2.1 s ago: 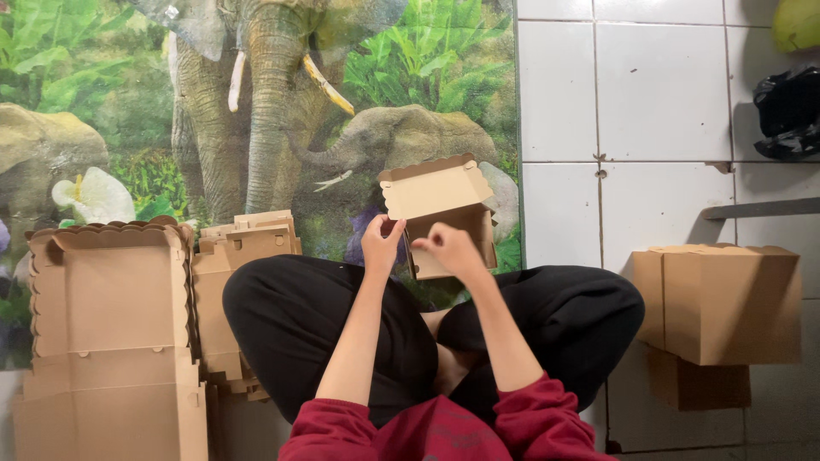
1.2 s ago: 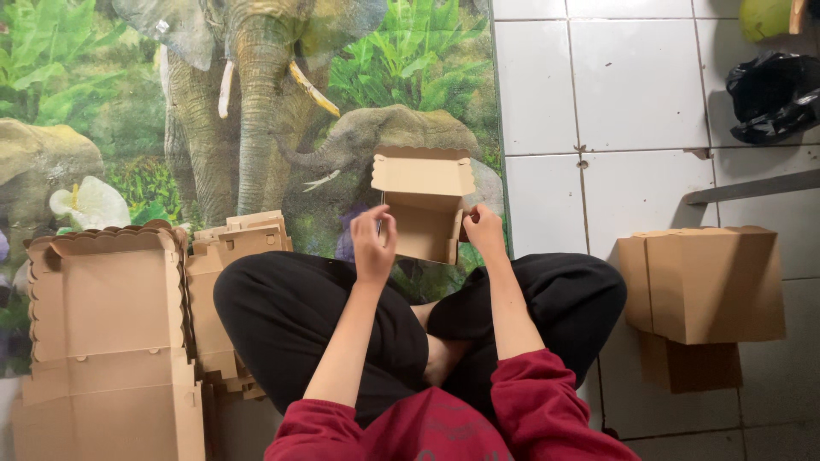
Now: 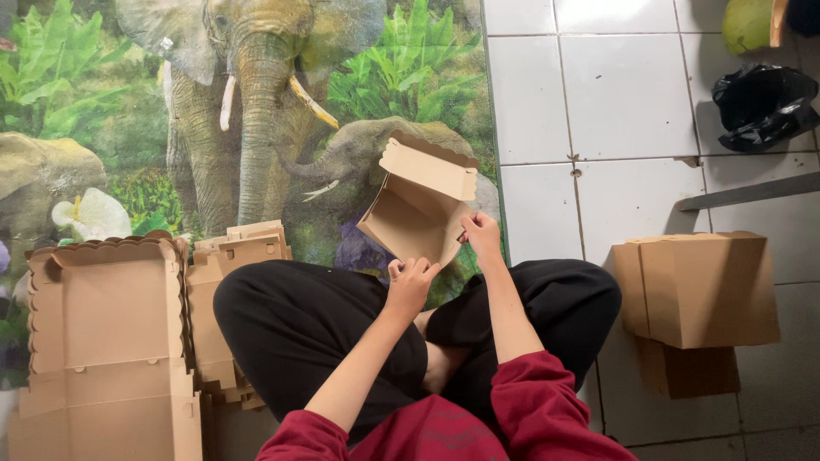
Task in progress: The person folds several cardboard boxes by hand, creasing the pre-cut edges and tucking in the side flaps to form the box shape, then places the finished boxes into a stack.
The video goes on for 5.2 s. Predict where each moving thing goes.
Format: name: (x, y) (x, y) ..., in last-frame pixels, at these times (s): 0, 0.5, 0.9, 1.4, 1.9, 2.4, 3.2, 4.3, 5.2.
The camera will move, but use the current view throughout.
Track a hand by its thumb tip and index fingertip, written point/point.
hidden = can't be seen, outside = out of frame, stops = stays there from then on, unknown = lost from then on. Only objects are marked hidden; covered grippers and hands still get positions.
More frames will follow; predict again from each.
small brown cardboard box with scalloped lid: (419, 202) (403, 207) (394, 214) (401, 210) (398, 212) (396, 214) (406, 213) stops
left hand: (427, 275)/(434, 273) (426, 270)/(433, 262) (432, 270)/(437, 267) (435, 270)/(438, 261) (434, 274)/(439, 264) (434, 266)/(435, 253) (441, 233)/(442, 236) (442, 226)/(441, 221) (446, 226)/(445, 228)
right hand: (464, 222)/(464, 226) (445, 223)/(447, 224) (442, 227)/(445, 228) (441, 232)/(447, 232) (434, 240)/(440, 239) (450, 231)/(436, 213) (454, 221)/(450, 210) (447, 222)/(456, 213) (448, 223)/(456, 215)

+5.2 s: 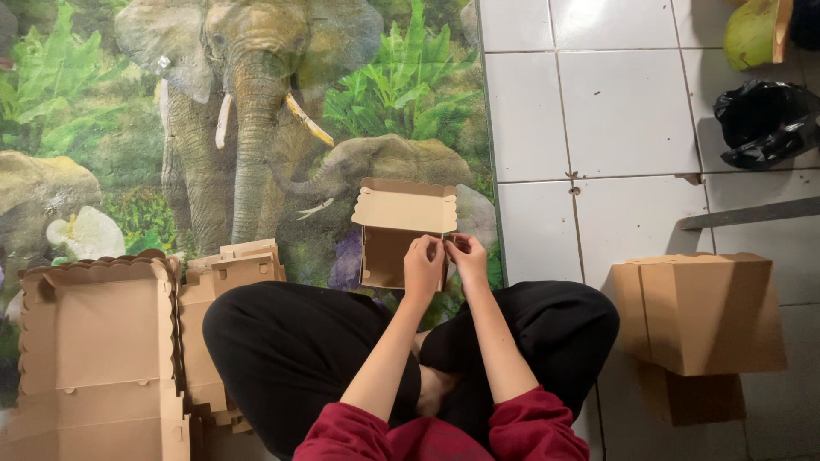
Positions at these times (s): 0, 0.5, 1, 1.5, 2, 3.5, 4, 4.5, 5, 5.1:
small brown cardboard box with scalloped lid: (404, 233) (404, 233) (404, 236) (410, 234) (412, 232) (414, 231) (415, 230) (417, 232) (422, 224) (423, 223)
left hand: (440, 246)/(439, 248) (440, 242)/(433, 242) (437, 242)/(434, 242) (386, 251)/(388, 249) (388, 267)/(371, 254) (379, 275)/(377, 254) (378, 275)/(374, 252) (376, 279)/(377, 260) (383, 259)/(375, 240) (385, 256)/(373, 239)

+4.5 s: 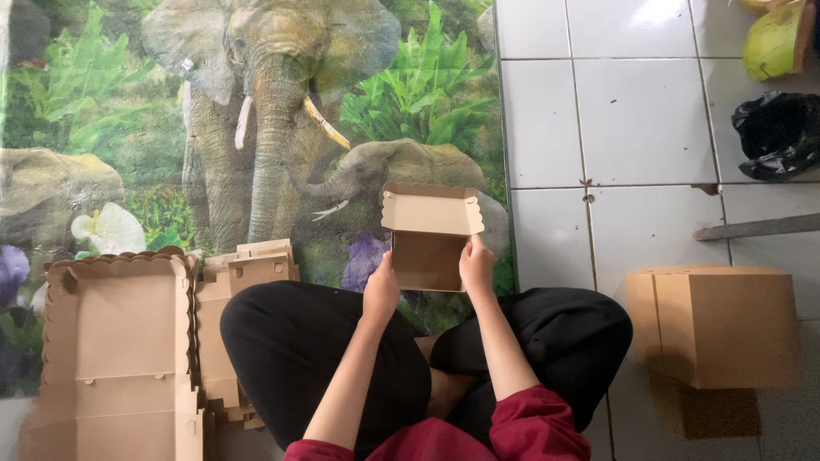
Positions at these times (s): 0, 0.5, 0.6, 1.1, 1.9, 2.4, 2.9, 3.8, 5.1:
small brown cardboard box with scalloped lid: (430, 236) (436, 228) (437, 227) (426, 219) (420, 210) (398, 228) (400, 226) (413, 233) (420, 226)
left hand: (390, 282)/(390, 263) (397, 261)/(390, 243) (400, 259)/(388, 242) (399, 252)/(371, 242) (394, 261)/(373, 235) (377, 248)/(375, 238) (387, 250)/(382, 250) (403, 265)/(396, 269) unknown
right hand: (470, 246)/(466, 242) (472, 241)/(470, 230) (472, 243)/(475, 232) (455, 233)/(468, 225) (448, 243)/(454, 229) (448, 260)/(428, 236) (451, 260)/(424, 239) (463, 244)/(476, 223) (439, 266)/(428, 252)

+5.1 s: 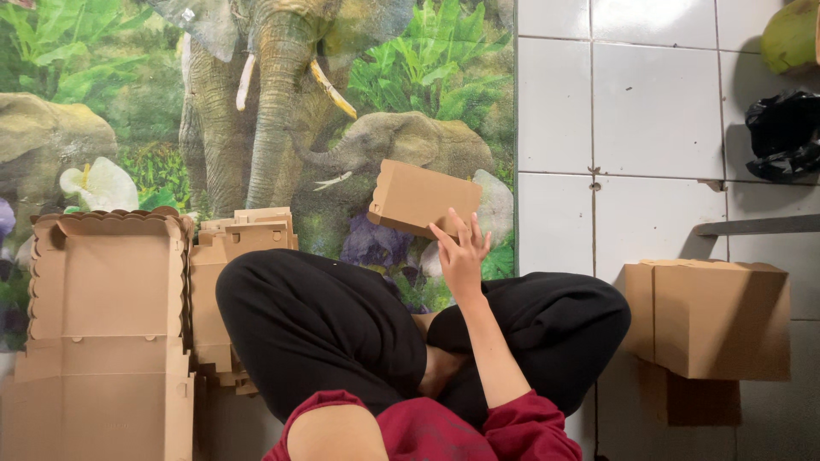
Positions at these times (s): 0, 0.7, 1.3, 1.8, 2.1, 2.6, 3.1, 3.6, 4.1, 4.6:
small brown cardboard box with scalloped lid: (424, 201) (431, 200) (444, 194) (438, 191) (432, 189) (435, 192) (432, 198) stops
right hand: (441, 243)/(431, 228) (463, 240)/(470, 228) (426, 246)/(431, 249) (432, 243)/(437, 241) (432, 243)/(437, 242) (430, 246)/(435, 244) (433, 251)/(438, 249) stops

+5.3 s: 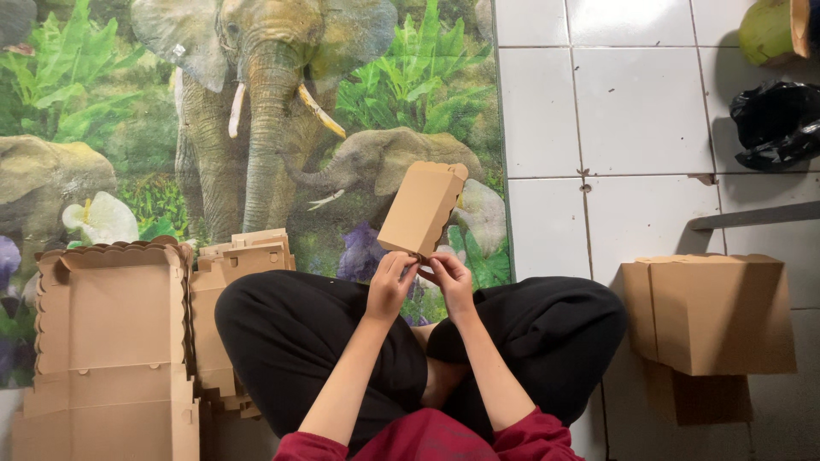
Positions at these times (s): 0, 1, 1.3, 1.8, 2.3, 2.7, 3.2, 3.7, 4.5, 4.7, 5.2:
small brown cardboard box with scalloped lid: (423, 210) (411, 233) (409, 233) (417, 230) (414, 231) (420, 229) (418, 225) (424, 226) (421, 205) (417, 216) (417, 220)
left hand: (417, 261)/(414, 262) (400, 284)/(396, 254) (399, 285)/(401, 264) (406, 288)/(409, 268) (398, 284)/(381, 247) (406, 290)/(392, 241) (402, 285)/(382, 238) (408, 285)/(394, 242) (394, 269)/(360, 240) (397, 277)/(364, 249) (398, 280)/(373, 249)
right hand: (431, 261)/(428, 259) (408, 273)/(402, 283) (409, 271)/(400, 277) (408, 274)/(406, 274) (397, 286)/(398, 280) (402, 278)/(407, 284) (389, 284)/(399, 278) (403, 274)/(413, 280) (421, 246)/(424, 241) (401, 260)/(419, 235) (427, 223)/(429, 217)

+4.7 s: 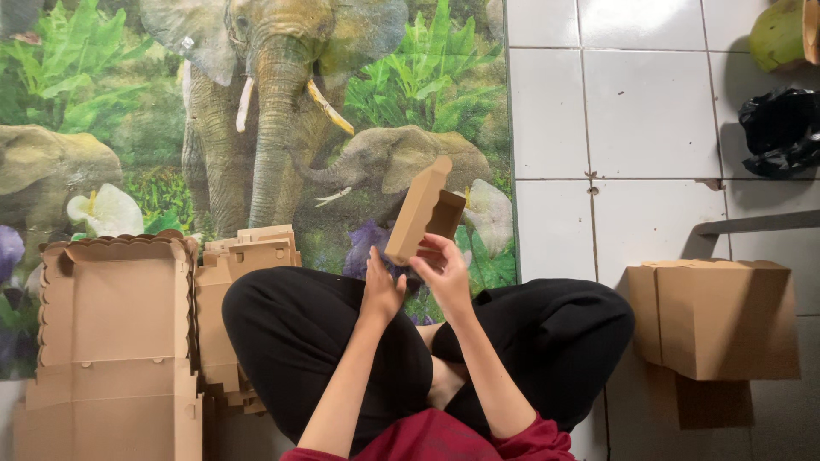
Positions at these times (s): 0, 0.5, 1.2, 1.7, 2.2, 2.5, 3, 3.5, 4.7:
small brown cardboard box with scalloped lid: (425, 215) (426, 219) (448, 237) (451, 238) (442, 224) (426, 227) stops
left hand: (403, 275)/(371, 247) (405, 278)/(380, 247) (406, 277)/(393, 249) (410, 270)/(401, 280) (419, 280)/(406, 244) (417, 269)/(415, 261) (436, 277)/(430, 275) (425, 275)/(424, 276) (432, 282)/(427, 281)
right hand: (411, 259)/(428, 234) (437, 223)/(439, 216) (429, 259)/(422, 254) (508, 257)/(522, 243) (492, 258)/(492, 224) (456, 273)/(454, 254) (432, 282)/(431, 278) (443, 277)/(442, 275) (440, 276)/(442, 278)

